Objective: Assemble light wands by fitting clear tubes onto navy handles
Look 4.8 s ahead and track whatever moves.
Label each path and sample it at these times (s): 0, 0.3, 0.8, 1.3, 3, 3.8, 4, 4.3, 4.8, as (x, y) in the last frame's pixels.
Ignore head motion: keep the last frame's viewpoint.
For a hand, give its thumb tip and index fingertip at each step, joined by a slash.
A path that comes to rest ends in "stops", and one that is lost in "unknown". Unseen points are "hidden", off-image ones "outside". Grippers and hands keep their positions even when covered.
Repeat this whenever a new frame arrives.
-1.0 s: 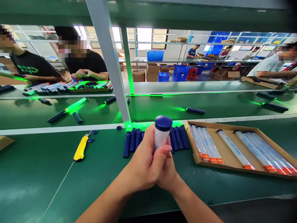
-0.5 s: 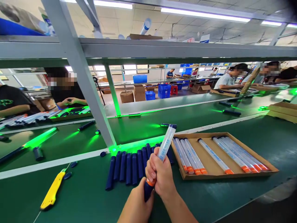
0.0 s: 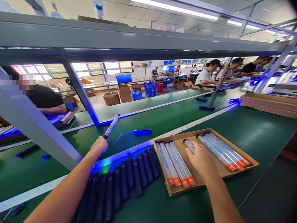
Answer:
light wand with clear tube and navy handle: (107, 134) (101, 140) (101, 140) (101, 140) hidden hidden hidden hidden hidden
clear tube with orange band: (195, 152) (196, 150) (182, 160) (121, 212) outside (117, 126) (121, 132) (109, 138) (109, 138)
navy handle: (143, 132) (143, 132) (114, 158) outside hidden (104, 147) (101, 142) (85, 154) (85, 154)
clear tube with orange band: (182, 162) (182, 162) (182, 162) (182, 162) (182, 162) (182, 162) (182, 163) (188, 156) (177, 154)
navy handle: hidden hidden hidden hidden (152, 130) (152, 130) (152, 130) (152, 130) (127, 167)
left hand: (112, 141)/(108, 140) (127, 137)/(126, 132) (122, 145)/(122, 143) outside outside/(90, 197) (115, 143)/(111, 144) (117, 138)/(114, 135) (141, 132)/(141, 128) (133, 158)/(131, 155)
right hand: (190, 148)/(192, 144) (200, 154)/(200, 151) (176, 152)/(178, 149) (124, 180)/(132, 181) outside (178, 152)/(178, 149) (182, 159)/(181, 158) (183, 150)/(183, 146) (171, 146)/(175, 144)

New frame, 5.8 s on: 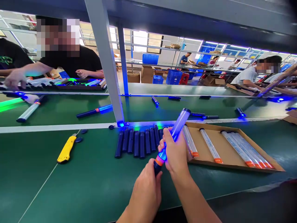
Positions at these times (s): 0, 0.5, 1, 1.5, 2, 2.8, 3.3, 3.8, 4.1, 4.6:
clear tube with orange band: (173, 137) (174, 133) (184, 131) (162, 121) (215, 140) (178, 91) (137, 96) stops
navy handle: (155, 173) (159, 175) (156, 172) (164, 178) (172, 183) (164, 108) (121, 101) stops
clear tube with orange band: (210, 146) (210, 146) (210, 146) (210, 146) (210, 146) (210, 146) (233, 138) (233, 131) (180, 145) (180, 135)
navy handle: hidden hidden hidden hidden hidden hidden (142, 118) (145, 113) (158, 159) (155, 182)
left hand: (161, 173)/(160, 162) (167, 174)/(167, 166) (162, 170)/(163, 154) (173, 136)/(175, 125) (167, 171)/(164, 167) (156, 115)/(152, 115) (143, 114)/(141, 112) (150, 115)/(144, 111) (154, 167)/(156, 170) (162, 181)/(161, 168)
right hand: (165, 127)/(170, 131) (171, 122)/(171, 128) (176, 128)/(178, 135) (148, 145)/(146, 143) (176, 129)/(178, 135) (197, 120)/(194, 114) (226, 146)/(225, 145) (201, 136)/(201, 134) (163, 146)/(163, 140) (175, 128)/(174, 129)

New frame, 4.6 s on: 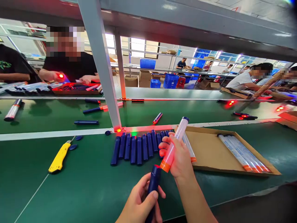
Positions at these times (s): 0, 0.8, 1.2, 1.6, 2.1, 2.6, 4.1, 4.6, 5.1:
clear tube with orange band: (174, 144) (181, 144) (185, 139) (167, 132) (159, 134) (162, 136) (114, 121) stops
navy handle: (152, 192) (157, 181) (155, 170) (154, 175) (151, 184) (151, 169) (88, 123) stops
clear tube with orange band: (233, 152) (233, 152) (233, 152) (233, 152) (233, 152) (233, 152) (223, 143) (217, 130) (168, 143)
navy handle: hidden hidden hidden hidden hidden hidden (177, 114) (158, 117) (143, 184)
left hand: (159, 191)/(159, 176) (157, 186)/(156, 165) (155, 171)/(153, 148) (172, 140)/(171, 123) (161, 163)/(152, 139) (162, 165)/(160, 164) (174, 115)/(173, 112) (159, 106)/(156, 109) (148, 188)/(148, 164)
right hand: (172, 134)/(172, 135) (172, 135)/(174, 142) (169, 136)/(172, 141) (144, 150)/(146, 146) (155, 136)/(158, 138) (168, 129)/(170, 136) (224, 146)/(226, 146) (208, 129)/(203, 128) (167, 135)/(160, 136)

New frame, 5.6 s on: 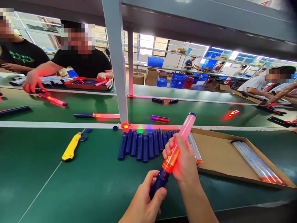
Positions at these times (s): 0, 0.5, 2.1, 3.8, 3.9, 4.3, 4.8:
clear tube with orange band: (179, 142) (185, 144) (180, 133) (120, 115) stops
navy handle: (157, 187) (159, 188) (161, 174) (97, 119) stops
clear tube with orange band: (195, 147) (195, 147) (195, 147) (211, 133) (210, 134) (204, 135) (182, 145)
navy handle: hidden hidden hidden (176, 104) (174, 102) (164, 161) (160, 191)
left hand: (165, 184)/(164, 177) (165, 183)/(167, 180) (167, 148)/(166, 135) (178, 103)/(176, 102) (178, 100)/(175, 99) (168, 138)/(171, 143) (166, 182)/(167, 174)
right hand: (177, 134)/(175, 140) (183, 135)/(180, 142) (155, 144)/(159, 141) (208, 135)/(210, 134) unknown

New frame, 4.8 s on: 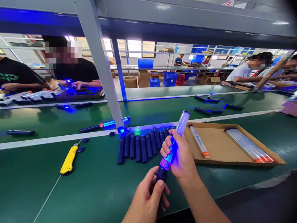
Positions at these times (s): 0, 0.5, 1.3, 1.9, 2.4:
clear tube with orange band: (174, 141) (167, 133) (170, 136) (172, 134) (173, 135)
navy handle: (159, 188) (157, 192) (160, 177) (164, 193) (163, 184)
left hand: (163, 178)/(165, 170) (158, 171)/(170, 177) (166, 171)/(167, 174) (163, 169)/(177, 180) (166, 171)/(169, 188)
right hand: (174, 129)/(172, 133) (168, 126)/(163, 131) (166, 124)/(168, 130) (178, 118)/(169, 123) (181, 121)/(171, 127)

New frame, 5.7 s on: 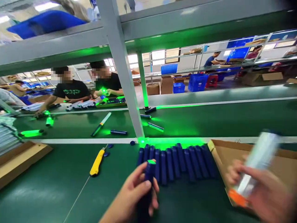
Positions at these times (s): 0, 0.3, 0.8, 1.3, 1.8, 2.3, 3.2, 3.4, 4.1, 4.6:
clear tube with orange band: (254, 168) (205, 176) (208, 177) (200, 178) (203, 173) (203, 177) (204, 170) (208, 170) (181, 166) (201, 172)
navy handle: (147, 189) outside outside outside outside outside (182, 218) (183, 213) outside outside
left hand: (147, 177)/(148, 161) outside/(193, 220) outside/(195, 215) outside (192, 218)/outside outside (190, 214)/(188, 204) (186, 207)/(187, 194) (191, 176)/(191, 154) outside
right hand: (245, 163)/(245, 164) (199, 161)/(200, 165) (194, 164)/(199, 166) (201, 158)/(189, 156) (193, 157)/(195, 165) (204, 151)/(192, 150) (198, 151)/(197, 156) (200, 155)/(198, 155) (164, 180)/(168, 161) (187, 153)/(192, 157)

